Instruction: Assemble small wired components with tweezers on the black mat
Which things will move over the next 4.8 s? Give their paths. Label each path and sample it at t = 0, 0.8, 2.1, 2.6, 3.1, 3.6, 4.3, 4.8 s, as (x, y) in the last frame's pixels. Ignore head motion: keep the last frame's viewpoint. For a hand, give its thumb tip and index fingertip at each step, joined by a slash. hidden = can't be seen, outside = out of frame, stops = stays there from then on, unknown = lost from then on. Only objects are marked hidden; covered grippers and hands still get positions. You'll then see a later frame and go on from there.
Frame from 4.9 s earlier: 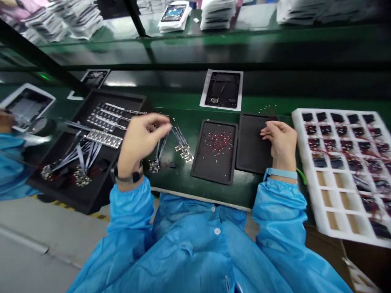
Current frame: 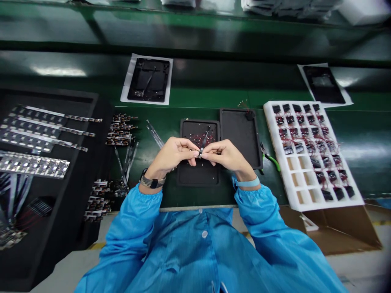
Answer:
small circuit board with ribbon cable: (202, 147) (201, 150) (176, 126) (178, 127) (175, 128) (177, 131) (195, 146) (197, 149)
left hand: (201, 154)/(200, 153) (201, 155)/(199, 154) (174, 130)/(175, 133) (176, 130)/(168, 119) (174, 130)/(170, 121) (177, 132)/(173, 125) (192, 149)/(195, 141) (195, 155)/(198, 154)
right hand: (201, 157)/(200, 158) (199, 158)/(199, 160) (189, 154)/(189, 157) (200, 143)/(203, 140) (198, 150)/(196, 149) (200, 149)/(200, 148) (200, 153)/(200, 155) (199, 159)/(199, 161)

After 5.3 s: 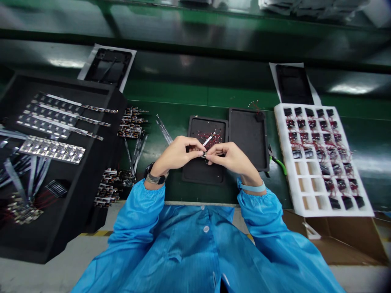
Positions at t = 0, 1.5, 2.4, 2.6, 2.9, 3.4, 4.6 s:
small circuit board with ribbon cable: (205, 147) (205, 148) (168, 156) (137, 157) (133, 166) (135, 161) hidden
small circuit board with ribbon cable: hidden hidden hidden hidden hidden (169, 150) (169, 141)
left hand: (203, 153)/(206, 153) (203, 151)/(204, 149) (148, 156)/(146, 150) (129, 164)/(130, 157) (128, 172)/(132, 172) (131, 171)/(135, 173) (173, 150)/(173, 152)
right hand: (206, 158)/(206, 160) (211, 151)/(210, 150) (171, 172)/(165, 169) (161, 173)/(156, 168) (151, 174)/(144, 170) (148, 176)/(142, 172) (256, 116)/(262, 114)

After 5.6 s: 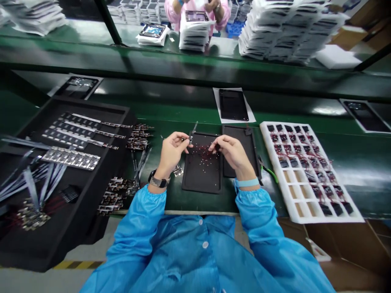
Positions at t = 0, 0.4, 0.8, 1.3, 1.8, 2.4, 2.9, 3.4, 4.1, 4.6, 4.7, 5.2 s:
small circuit board with ribbon cable: (191, 138) (196, 140) (197, 139) (198, 141) (201, 144) (201, 149) (201, 150) (202, 152) (181, 130) (176, 134) stops
left hand: (192, 141)/(188, 139) (195, 142)/(191, 140) (196, 143)/(193, 141) (196, 145)/(194, 143) (200, 148)/(197, 143) (200, 152)/(200, 148) (201, 152)/(199, 148) (201, 156)/(198, 152) (176, 135)/(173, 129) stops
right hand: (217, 139)/(215, 144) (205, 148)/(202, 150) (204, 147)/(202, 149) (201, 150)/(199, 151) (200, 151)/(200, 155) (200, 155)/(201, 159) (200, 155)/(200, 157) (200, 159)/(201, 159) (209, 140)/(211, 139) (198, 144)/(199, 143) (197, 145)/(198, 145) (204, 136)/(206, 137)

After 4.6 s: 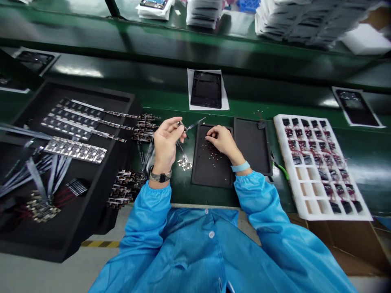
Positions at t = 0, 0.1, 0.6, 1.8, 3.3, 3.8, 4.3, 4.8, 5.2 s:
small circuit board with ribbon cable: (189, 127) (189, 127) (187, 129) (211, 153) (211, 151) (212, 151) (211, 153) (213, 151) (201, 87)
left hand: (186, 127)/(181, 119) (187, 127)/(182, 120) (186, 127)/(182, 121) (208, 154)/(211, 153) (207, 156)/(209, 155) (208, 157)/(208, 156) (209, 159)/(208, 157) (212, 153)/(216, 150) (198, 78)/(204, 71)
right hand: (208, 137)/(209, 136) (207, 138)/(208, 138) (216, 130)/(218, 130) (212, 157)/(212, 159) (210, 160)/(210, 161) (210, 160)/(210, 161) (211, 160)/(211, 162) (220, 153)/(219, 151) (258, 131)/(257, 135)

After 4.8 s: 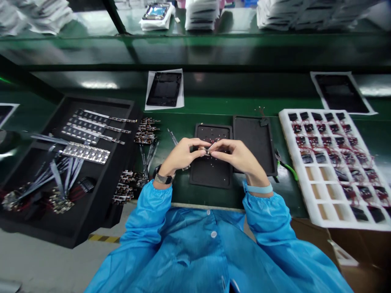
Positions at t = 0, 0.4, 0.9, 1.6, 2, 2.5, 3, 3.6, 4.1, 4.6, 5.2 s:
small circuit board with ribbon cable: (207, 151) (195, 88) (159, 76) (138, 85) stops
small circuit board with ribbon cable: hidden (182, 158) (182, 158) (182, 158) (182, 158) (182, 158) (171, 149) (213, 135) (213, 137) (216, 144) (217, 145)
left hand: (206, 152)/(211, 149) (190, 80)/(195, 73) (163, 68)/(159, 67) (168, 126)/(173, 115) (166, 176)/(167, 167) (180, 165)/(179, 162) (175, 155)/(174, 156) (212, 140)/(210, 139) (212, 142)/(209, 141) (214, 146)/(213, 144) (215, 148)/(213, 146)
right hand: (213, 151)/(213, 150) (256, 128)/(256, 132) (252, 128)/(253, 132) (270, 126)/(271, 122) (263, 131)/(269, 126) (259, 127)/(267, 124) unknown

